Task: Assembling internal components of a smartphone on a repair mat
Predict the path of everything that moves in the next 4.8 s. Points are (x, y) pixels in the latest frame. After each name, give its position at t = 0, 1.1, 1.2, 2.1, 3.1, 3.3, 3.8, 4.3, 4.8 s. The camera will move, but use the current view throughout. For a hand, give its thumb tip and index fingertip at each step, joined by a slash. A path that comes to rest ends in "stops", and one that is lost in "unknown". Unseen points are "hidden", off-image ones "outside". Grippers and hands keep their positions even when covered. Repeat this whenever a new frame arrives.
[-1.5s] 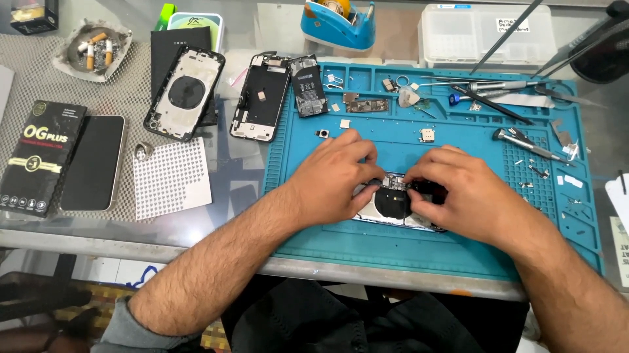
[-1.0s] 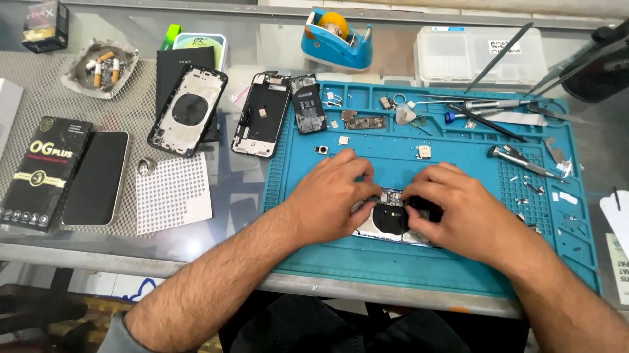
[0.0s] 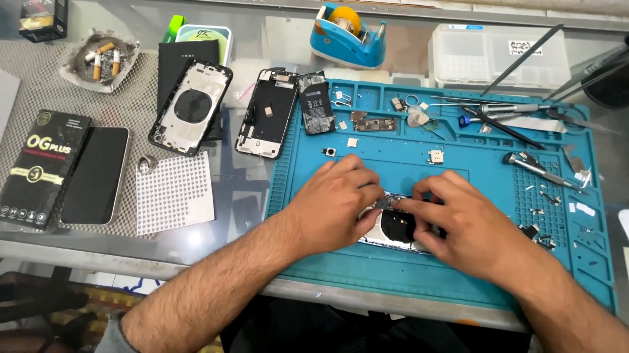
small phone logic board: (393, 201) (389, 201) (388, 201) (385, 201) (376, 199) stops
left hand: (378, 215)/(376, 201) (378, 214)/(375, 202) (378, 214)/(375, 201) (374, 214)/(367, 201) (362, 254)/(375, 189) stops
right hand: (413, 223)/(393, 206) (404, 224)/(396, 202) (403, 224)/(394, 202) (400, 219)/(392, 198) (395, 219)/(381, 198) (393, 218)/(380, 198) (394, 219)/(382, 198) stops

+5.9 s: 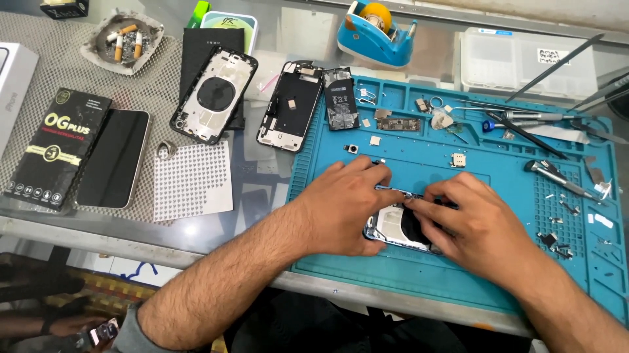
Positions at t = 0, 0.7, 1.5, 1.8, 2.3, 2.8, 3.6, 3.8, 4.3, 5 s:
small phone logic board: (405, 199) (411, 201) (421, 205) stops
left hand: (382, 251)/(400, 198) (381, 250)/(404, 201) (383, 252)/(404, 200) (383, 252)/(403, 201) (383, 252)/(403, 200) (383, 252)/(402, 201) (382, 253)/(405, 201) (383, 253)/(405, 201) (383, 254)/(404, 201) (405, 264)/(425, 207)
right hand: (418, 218)/(408, 203) (424, 223)/(415, 206) (437, 230)/(430, 203) (434, 230)/(429, 207) (434, 233)/(425, 205) (464, 220)/(440, 198) (461, 218)/(436, 205) (459, 219)/(435, 205) (459, 219)/(437, 205) (452, 230)/(431, 208)

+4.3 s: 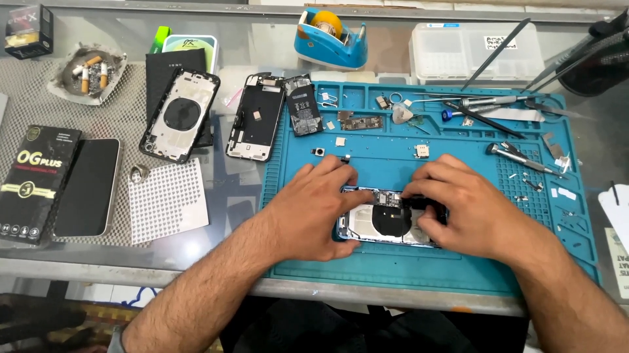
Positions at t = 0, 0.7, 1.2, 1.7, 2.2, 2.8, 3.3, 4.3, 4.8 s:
left hand: (356, 250)/(371, 197) (376, 258)/(390, 200) (374, 255)/(389, 201) (374, 254)/(389, 200) (381, 256)/(390, 202) (384, 212)/(384, 189) (389, 218)/(390, 190) (391, 207)/(382, 199) (392, 205)/(384, 199)
right hand: (425, 207)/(402, 197) (418, 219)/(396, 200) (411, 213)/(401, 200) (420, 214)/(398, 203) (418, 209)/(401, 199) (406, 221)/(395, 197) (412, 215)/(407, 203) (415, 222)/(411, 210) (416, 220)/(403, 210)

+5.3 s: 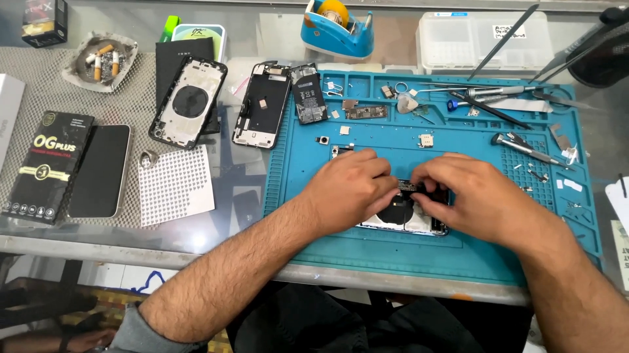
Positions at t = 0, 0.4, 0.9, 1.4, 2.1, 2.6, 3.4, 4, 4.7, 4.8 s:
right hand: (417, 201)/(417, 189) (416, 199)/(412, 181) (423, 202)/(419, 194) (409, 207)/(409, 203) (412, 210)/(405, 203) (416, 203)/(407, 193) (411, 210)/(405, 205) (417, 207)/(404, 191) (413, 212)/(404, 197) (414, 216)/(405, 199)

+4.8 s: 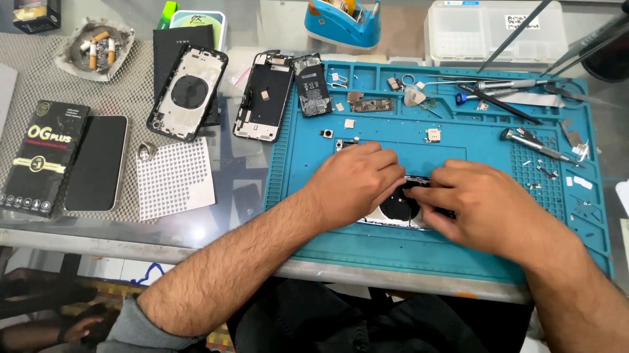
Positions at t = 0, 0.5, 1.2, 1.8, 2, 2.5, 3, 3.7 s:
right hand: (420, 213)/(411, 194) (424, 194)/(423, 188) (422, 204)/(409, 189) (423, 202)/(420, 192) (422, 207)/(417, 190) (418, 204)/(415, 190) (415, 203)/(414, 194) (420, 198)/(422, 191)

